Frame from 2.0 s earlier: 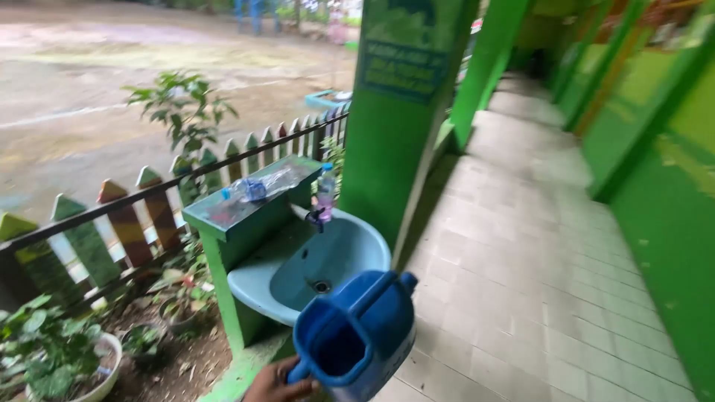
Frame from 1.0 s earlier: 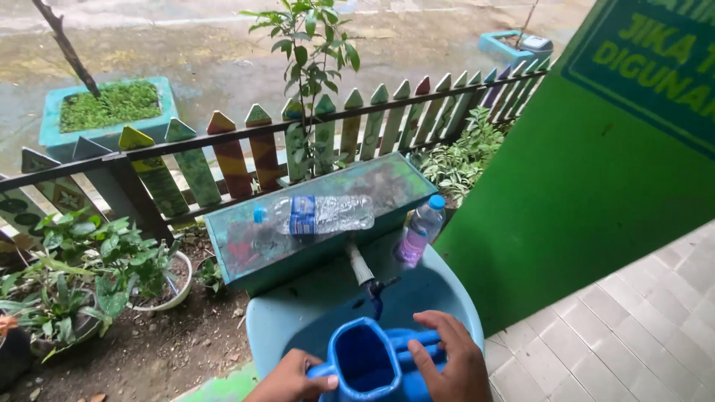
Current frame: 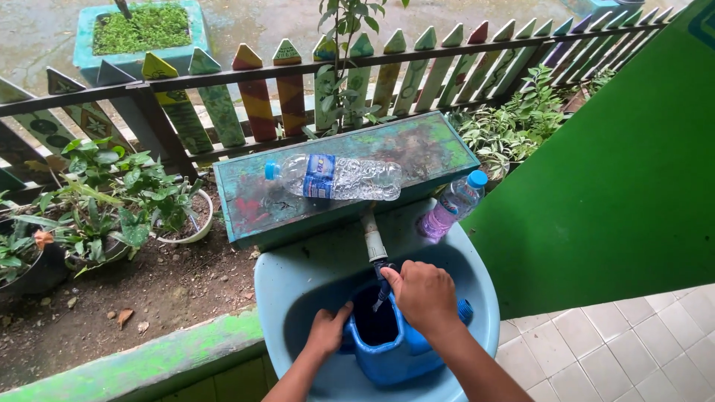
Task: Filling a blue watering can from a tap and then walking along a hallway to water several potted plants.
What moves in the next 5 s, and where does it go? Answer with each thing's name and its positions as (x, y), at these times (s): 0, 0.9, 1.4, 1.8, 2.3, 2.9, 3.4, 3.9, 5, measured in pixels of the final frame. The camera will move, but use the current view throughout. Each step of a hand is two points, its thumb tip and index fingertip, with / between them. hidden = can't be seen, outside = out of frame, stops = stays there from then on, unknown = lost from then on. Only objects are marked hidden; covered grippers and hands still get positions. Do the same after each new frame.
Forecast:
blue watering can: (397, 337) (405, 331) (404, 313) (399, 316) (401, 317) (403, 319) (406, 328) (404, 325) (409, 318)
dark tap handle: (388, 269) (401, 278) stops
left hand: (352, 303)/(335, 330) (353, 289)/(342, 320) (350, 334)/(355, 326) (352, 348)/(346, 346) (351, 349)/(347, 348) (346, 356)/(342, 340) (345, 356)/(343, 336) (343, 355)/(344, 337) (343, 356)/(347, 320)
right hand: (385, 270)/(410, 286) (419, 332)/(435, 318) (412, 319)/(418, 299) (405, 325)/(415, 301) (404, 326)/(421, 285) (406, 325)/(422, 287) (424, 358)/(435, 302) (430, 358)/(449, 303) (417, 341)/(441, 289)

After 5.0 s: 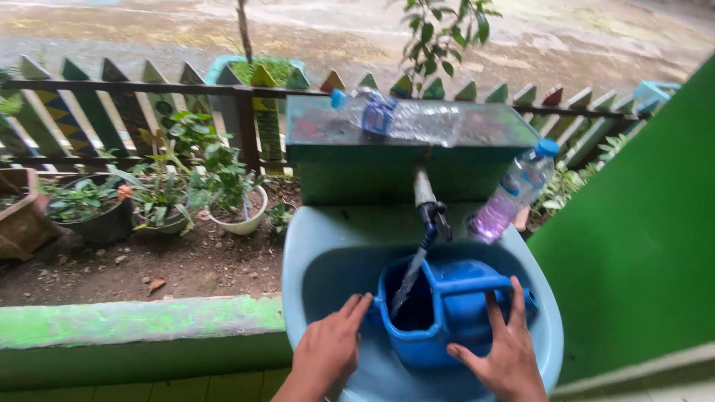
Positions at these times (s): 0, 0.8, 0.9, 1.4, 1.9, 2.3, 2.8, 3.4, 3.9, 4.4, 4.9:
left hand: (358, 333)/(371, 294) (359, 345)/(370, 294) (356, 350)/(368, 296) (355, 346)/(369, 294) (351, 341)/(368, 288) (355, 345)/(367, 287) (353, 353)/(367, 291) (354, 354)/(368, 298) (353, 353)/(370, 296) (352, 348)/(365, 296) (352, 346)/(363, 298)
right hand: (450, 349)/(488, 289) (456, 364)/(492, 295) (455, 366)/(493, 297) (449, 361)/(488, 292) stops

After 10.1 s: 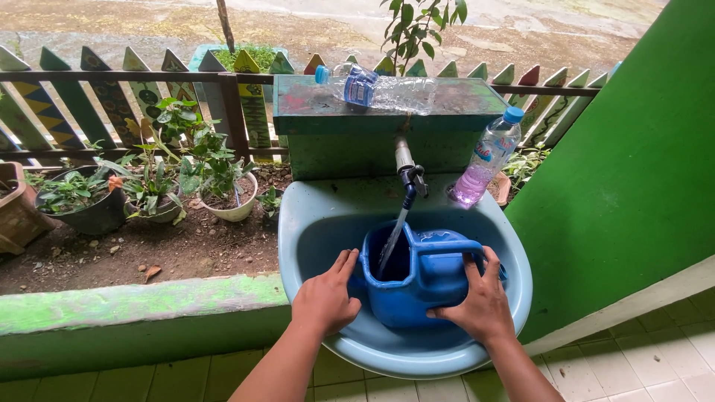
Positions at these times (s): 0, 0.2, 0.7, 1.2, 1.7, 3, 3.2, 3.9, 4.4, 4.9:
right hand: (426, 314)/(464, 252) (426, 314)/(464, 252) (426, 313)/(464, 252) (432, 296)/(465, 256) (436, 289)/(465, 256) stops

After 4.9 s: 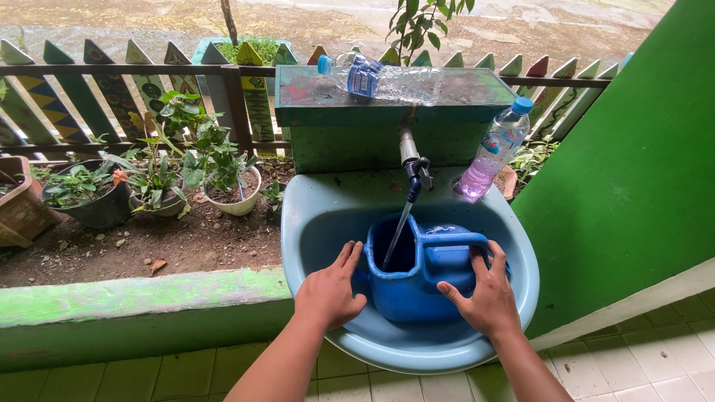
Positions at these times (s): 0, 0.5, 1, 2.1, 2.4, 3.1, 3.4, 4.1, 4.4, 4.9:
right hand: (441, 284)/(471, 248) (441, 284)/(472, 249) (440, 284)/(471, 248) (440, 285)/(471, 249) (439, 283)/(470, 249) (440, 284)/(470, 248) (440, 285)/(471, 249) (454, 276)/(475, 257) (475, 251)/(477, 236) (477, 247)/(478, 231)

